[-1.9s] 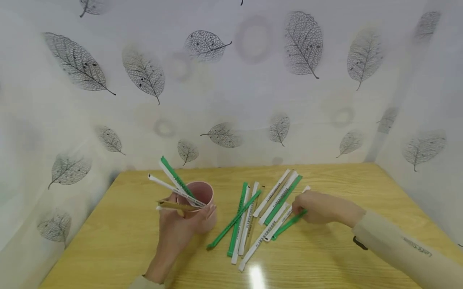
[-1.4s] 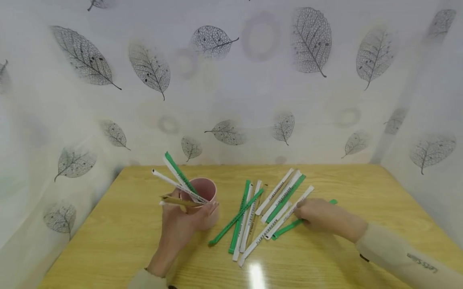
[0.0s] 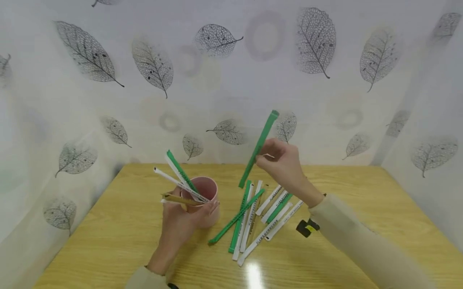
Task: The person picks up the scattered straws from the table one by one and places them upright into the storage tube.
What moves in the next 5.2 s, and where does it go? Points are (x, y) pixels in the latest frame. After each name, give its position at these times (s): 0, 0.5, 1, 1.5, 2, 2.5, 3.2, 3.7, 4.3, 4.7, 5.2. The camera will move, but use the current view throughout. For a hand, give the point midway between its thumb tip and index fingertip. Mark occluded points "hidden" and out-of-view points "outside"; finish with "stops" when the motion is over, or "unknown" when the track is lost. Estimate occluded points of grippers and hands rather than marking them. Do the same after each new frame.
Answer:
green wrapped straw: (258, 149) (217, 159) (206, 171) (202, 183) (181, 195) stops
white wrapped straw with bold print: (262, 234) (262, 234) (262, 234) (262, 234) (262, 234) (262, 234) (261, 236) (262, 236) (258, 219) (257, 197) (251, 168)
right hand: (256, 157) (217, 165) (209, 184) (207, 201) (225, 192) (262, 237) (264, 237) (264, 235) (259, 221) (259, 202) (250, 174)

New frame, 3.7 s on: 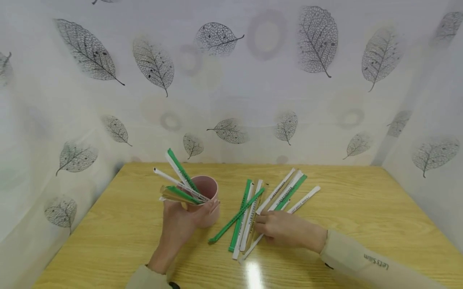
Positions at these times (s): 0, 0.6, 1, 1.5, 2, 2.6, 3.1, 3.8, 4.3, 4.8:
white wrapped straw with bold print: (262, 235) (258, 219) (258, 196) (251, 167) (237, 148) (209, 167) (203, 183) (185, 192) stops
right hand: (264, 235) (260, 220) (259, 201) (250, 174) (236, 153) (209, 174) (206, 198) (217, 194) (266, 202) (297, 213)

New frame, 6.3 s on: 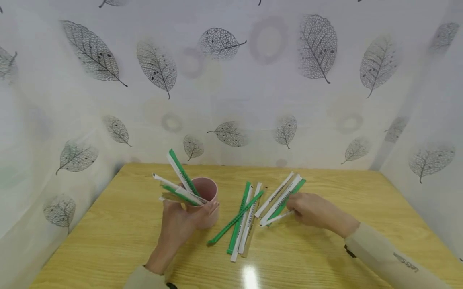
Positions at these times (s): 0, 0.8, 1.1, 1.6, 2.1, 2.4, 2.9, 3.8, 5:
white wrapped straw with dark tip: (289, 214) (256, 172) (242, 154) (218, 154) (202, 175) (197, 183) (190, 190) hidden hidden
right hand: (296, 213) (258, 180) (242, 166) (216, 165) (206, 192) (206, 201) (219, 191) (275, 198) (273, 190)

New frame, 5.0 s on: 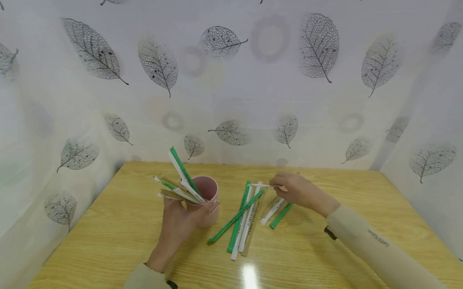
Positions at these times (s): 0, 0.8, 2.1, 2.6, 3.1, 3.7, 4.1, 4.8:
white wrapped straw: (273, 185) (247, 158) (204, 176) (205, 186) (190, 191) hidden hidden hidden
right hand: (273, 189) (245, 159) (205, 191) (214, 192) (237, 197) (246, 210) stops

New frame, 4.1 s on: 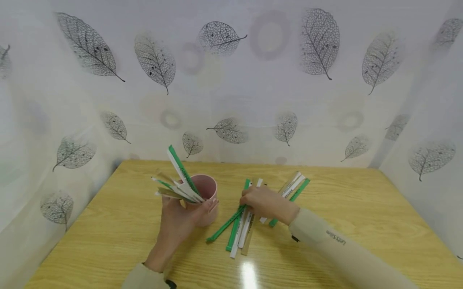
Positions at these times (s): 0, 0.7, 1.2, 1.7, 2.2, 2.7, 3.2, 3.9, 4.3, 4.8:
green wrapped straw: (236, 215) (236, 214) (240, 204) (238, 181) (230, 148) (218, 146) (206, 159) (197, 191) stops
right hand: (245, 209) (246, 208) (250, 202) (246, 188) (231, 169) (217, 167) (208, 181) (211, 187) (218, 186) (241, 203)

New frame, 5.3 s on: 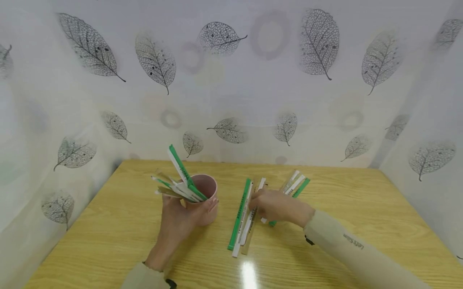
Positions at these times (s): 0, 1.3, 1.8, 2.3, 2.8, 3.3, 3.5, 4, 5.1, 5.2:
white wrapped straw: (252, 211) (246, 203) (255, 168) (237, 151) (220, 165) (207, 180) stops
brown paper wrapped straw: (253, 222) (253, 222) (253, 222) (253, 222) (253, 222) (253, 222) (253, 222) (253, 222) (248, 230) (248, 228)
right hand: (255, 214) (246, 205) (253, 163) (245, 137) (221, 161) (206, 185) (207, 185) (230, 185) (251, 231) (252, 231)

